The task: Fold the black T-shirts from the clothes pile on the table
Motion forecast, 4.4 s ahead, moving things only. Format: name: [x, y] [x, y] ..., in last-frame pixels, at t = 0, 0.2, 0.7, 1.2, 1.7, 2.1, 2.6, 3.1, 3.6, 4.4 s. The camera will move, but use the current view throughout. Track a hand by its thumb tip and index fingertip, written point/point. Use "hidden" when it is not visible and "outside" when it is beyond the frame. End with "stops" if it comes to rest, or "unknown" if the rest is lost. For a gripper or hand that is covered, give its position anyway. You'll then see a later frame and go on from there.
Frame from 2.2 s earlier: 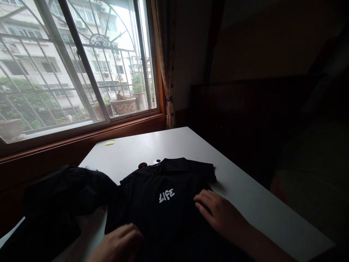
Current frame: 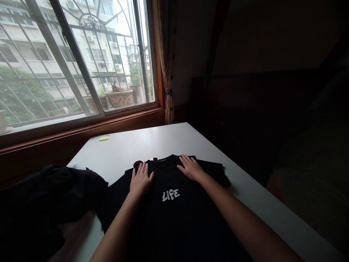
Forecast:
black T-shirt with white "Life" print: [171, 209] [170, 209] [170, 209] [171, 209] [170, 209] [168, 209] [168, 206] [167, 203] stops
left hand: [154, 172]/[148, 164] [151, 172]/[145, 164] [151, 173]/[144, 164] [151, 172]/[145, 164] [150, 175]/[148, 167] [146, 176]/[143, 166] [148, 171]/[144, 162] [147, 168]/[143, 159] [148, 170]/[150, 162] [149, 170]/[149, 161]
right hand: [178, 165]/[180, 157] [200, 158]/[202, 153] [205, 162]/[210, 164] [210, 161]/[210, 161] [175, 165]/[172, 160] [172, 168]/[173, 159] [173, 165]/[176, 156] [172, 163]/[175, 154] unknown

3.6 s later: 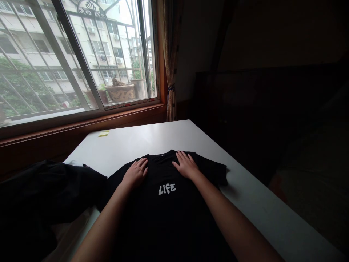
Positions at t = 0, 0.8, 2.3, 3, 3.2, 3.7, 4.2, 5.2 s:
black T-shirt with white "Life" print: [167, 204] [167, 203] [173, 201] [173, 201] [172, 201] [172, 201] [171, 213] [168, 220]
left hand: [147, 169]/[149, 161] [148, 168]/[148, 159] [121, 174]/[122, 167] [121, 167]/[121, 161] [141, 166]/[142, 160] [147, 171]/[143, 162] [140, 182]/[136, 171] [148, 181]/[145, 170]

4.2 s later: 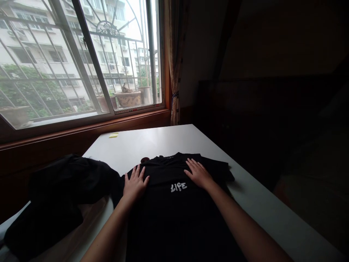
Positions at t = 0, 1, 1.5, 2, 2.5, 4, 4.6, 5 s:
left hand: [148, 177]/[144, 167] [155, 177]/[152, 167] [145, 168]/[146, 167] [144, 164]/[145, 166] [144, 164]/[144, 164] unknown
right hand: [185, 171]/[186, 162] [182, 166]/[182, 159] [183, 160]/[182, 159] [180, 157]/[179, 158] [180, 158]/[179, 157] [207, 166]/[213, 168] [210, 163]/[215, 165] [197, 166]/[193, 159]

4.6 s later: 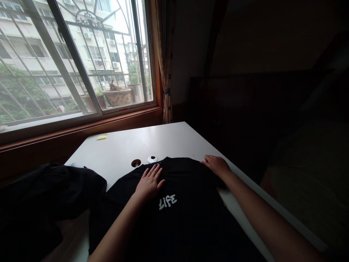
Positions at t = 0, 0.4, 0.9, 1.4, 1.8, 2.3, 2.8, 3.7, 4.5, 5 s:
right hand: [202, 161]/[207, 163] [189, 166]/[185, 158] [197, 168]/[196, 158] [192, 164]/[189, 155] [172, 178]/[170, 165] unknown

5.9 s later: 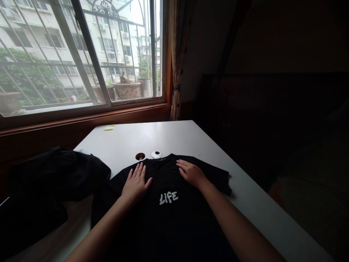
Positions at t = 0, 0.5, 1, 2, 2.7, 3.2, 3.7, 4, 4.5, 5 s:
right hand: [180, 169]/[174, 164] [180, 169]/[176, 162] [175, 177]/[170, 164] [188, 164]/[189, 155] [185, 170]/[187, 159] [204, 164]/[206, 156] [157, 208]/[153, 186] [171, 208]/[167, 185] [204, 183]/[201, 173] [165, 212]/[160, 190]

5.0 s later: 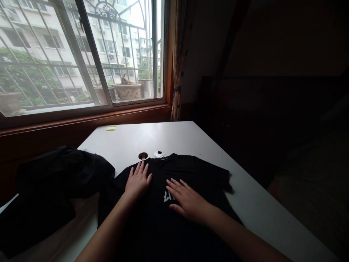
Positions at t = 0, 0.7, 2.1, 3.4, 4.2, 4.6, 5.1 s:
right hand: [170, 208]/[165, 187] [173, 210]/[166, 191] [174, 208]/[166, 193] [175, 180]/[174, 168] [180, 173]/[180, 162] [178, 168]/[179, 158] [180, 164]/[182, 155]

